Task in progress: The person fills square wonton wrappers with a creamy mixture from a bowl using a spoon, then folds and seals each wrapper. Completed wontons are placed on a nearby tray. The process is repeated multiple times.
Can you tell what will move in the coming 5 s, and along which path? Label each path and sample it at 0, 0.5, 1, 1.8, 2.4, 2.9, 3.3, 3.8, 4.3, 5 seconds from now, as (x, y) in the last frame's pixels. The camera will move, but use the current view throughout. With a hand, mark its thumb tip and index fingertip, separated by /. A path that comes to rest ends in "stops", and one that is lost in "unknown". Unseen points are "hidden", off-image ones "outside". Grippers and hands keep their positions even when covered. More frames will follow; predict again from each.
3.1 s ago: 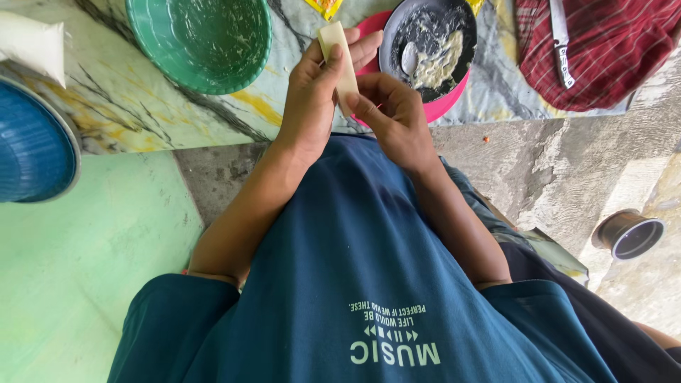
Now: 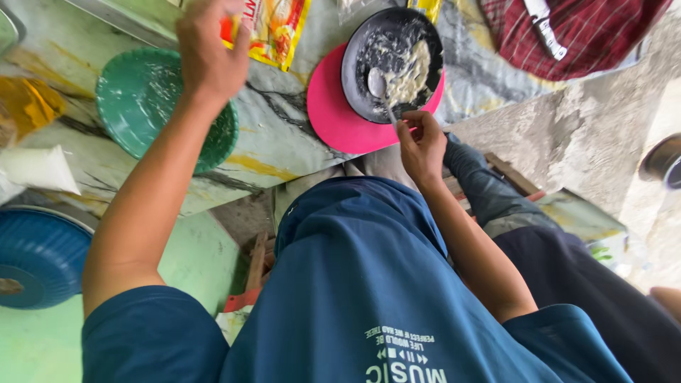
folded wonton wrapper: hidden hidden outside (404, 96) (330, 167) (304, 169) (321, 176) (341, 162) (383, 186) (371, 188)
metal spoon: (386, 104) (386, 104) (386, 104) (386, 104) (386, 104) (367, 136) (387, 102) (426, 100) (447, 132) (449, 143)
right hand: (400, 126)/(406, 123) (441, 115)/(445, 108) (475, 85)/(474, 81) (427, 134)/(425, 118) (374, 171)/(381, 153) (384, 172)/(390, 157) (392, 113)/(387, 105) (437, 119)/(428, 110) (476, 164)/(454, 159) (482, 180)/(462, 175)

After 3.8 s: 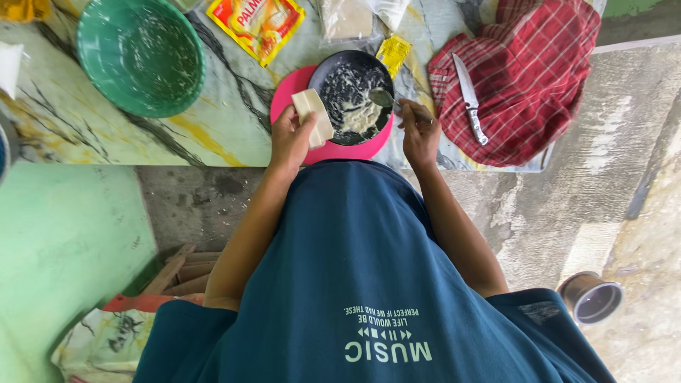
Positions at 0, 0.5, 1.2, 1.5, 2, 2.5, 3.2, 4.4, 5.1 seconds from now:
folded wonton wrapper: (313, 116) (345, 116) (335, 102) (299, 88) (315, 98) (355, 128) (326, 81) (298, 108) (323, 92)
metal spoon: (398, 104) (410, 97) (410, 100) (392, 108) (422, 105) (424, 89) (418, 89) (410, 111) (423, 115)
left hand: (313, 114)/(313, 108) (341, 116)/(345, 100) (333, 107)/(335, 86) (289, 86)/(294, 72) (301, 92)/(309, 82) (348, 117)/(359, 110) (307, 85)/(320, 71) (280, 104)/(290, 93) (302, 91)/(308, 75)
right hand: (404, 105)/(398, 100) (429, 92)/(412, 91) (431, 102)/(416, 100) (405, 107)/(394, 105) (432, 105)/(424, 101) (451, 88)/(433, 85) (451, 97)/(436, 94) (414, 109)/(408, 106) (449, 112)/(435, 111)

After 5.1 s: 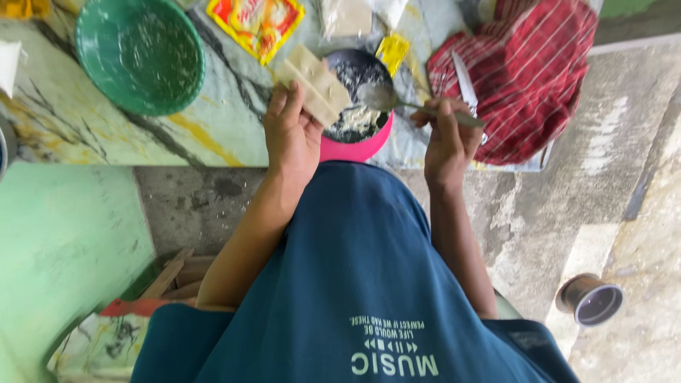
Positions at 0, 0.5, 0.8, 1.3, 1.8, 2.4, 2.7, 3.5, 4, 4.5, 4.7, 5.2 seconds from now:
folded wonton wrapper: (314, 85) (311, 77) (304, 76) (311, 79) (294, 77) (319, 86) (335, 98) (333, 102) (303, 87) (304, 91) (317, 100) (319, 98)
metal spoon: (417, 107) (419, 103) (411, 109) (393, 93) (401, 89) (400, 93) (415, 77) (392, 79) (404, 96) (387, 96) (387, 88) (380, 86)
left hand: (292, 84)/(298, 68) (294, 79)/(298, 55) (286, 77)/(289, 48) (289, 87)/(300, 67) (271, 90)/(281, 70) (300, 92)/(311, 74) (319, 103)/(327, 84) (318, 102)/(329, 86) (279, 92)/(285, 81) (283, 94)/(289, 83) (302, 99)/(310, 89) (307, 102)/(315, 93)
right hand: (444, 104)/(430, 103) (447, 105)/(430, 102) (435, 103)/(418, 101) (425, 92)/(409, 89) (432, 88)/(420, 84) (433, 95)/(419, 91) (447, 80)/(429, 76) (426, 79)/(411, 74) (429, 95)/(415, 92) (415, 94)/(402, 88) (416, 83)/(402, 78) (412, 81)/(399, 77)

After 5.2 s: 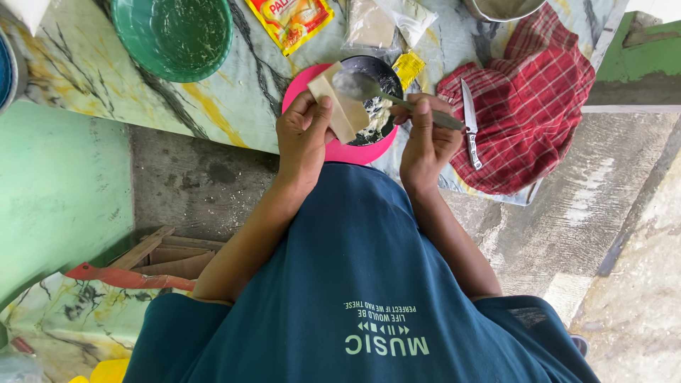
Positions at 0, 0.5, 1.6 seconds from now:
folded wonton wrapper: (338, 101) (340, 110) (352, 119)
left hand: (327, 102)/(335, 96) (325, 107)/(334, 102) (329, 99)/(347, 103)
right hand: (427, 102)/(415, 97) (413, 91)/(403, 87) (377, 121)/(372, 110)

